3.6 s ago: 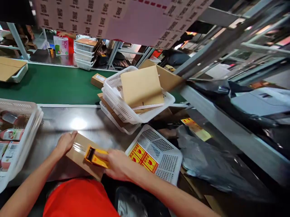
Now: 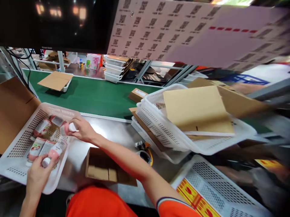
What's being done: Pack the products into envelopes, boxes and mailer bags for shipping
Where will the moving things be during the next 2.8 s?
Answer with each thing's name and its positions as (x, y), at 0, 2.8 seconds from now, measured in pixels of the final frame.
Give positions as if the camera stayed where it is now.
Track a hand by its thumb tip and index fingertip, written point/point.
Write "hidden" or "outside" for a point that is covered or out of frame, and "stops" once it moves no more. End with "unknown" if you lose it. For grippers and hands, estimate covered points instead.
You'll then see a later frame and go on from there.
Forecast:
pink bottle with white cap: (68, 128) (86, 167)
pink bottle with white cap: (54, 153) (87, 181)
left hand: (52, 157)/(49, 155) (53, 156)/(48, 147)
right hand: (68, 134)/(70, 126) (93, 185)/(89, 174)

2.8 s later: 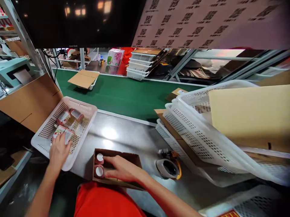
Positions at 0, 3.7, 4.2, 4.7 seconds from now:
pink bottle with white cap: (99, 172) (105, 178) stops
pink bottle with white cap: (68, 137) hidden (110, 164) (116, 166)
pink bottle with white cap: (58, 133) (119, 184) stops
pink bottle with white cap: (63, 118) (66, 119) (78, 127) (101, 142)
left hand: (71, 143)/(67, 134) (67, 122)/(66, 119) unknown

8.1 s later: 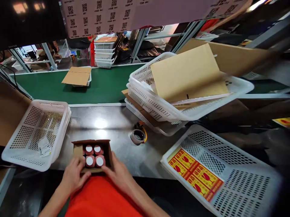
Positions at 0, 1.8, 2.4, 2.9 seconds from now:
small brown cardboard box: (92, 157) (109, 152) (99, 155) (100, 155)
yellow tape dispenser: (139, 134) hidden (117, 154) (120, 155)
left hand: (87, 169)/(84, 159) (97, 145)/(99, 144) (98, 143)/(101, 144) (93, 136)/(93, 142)

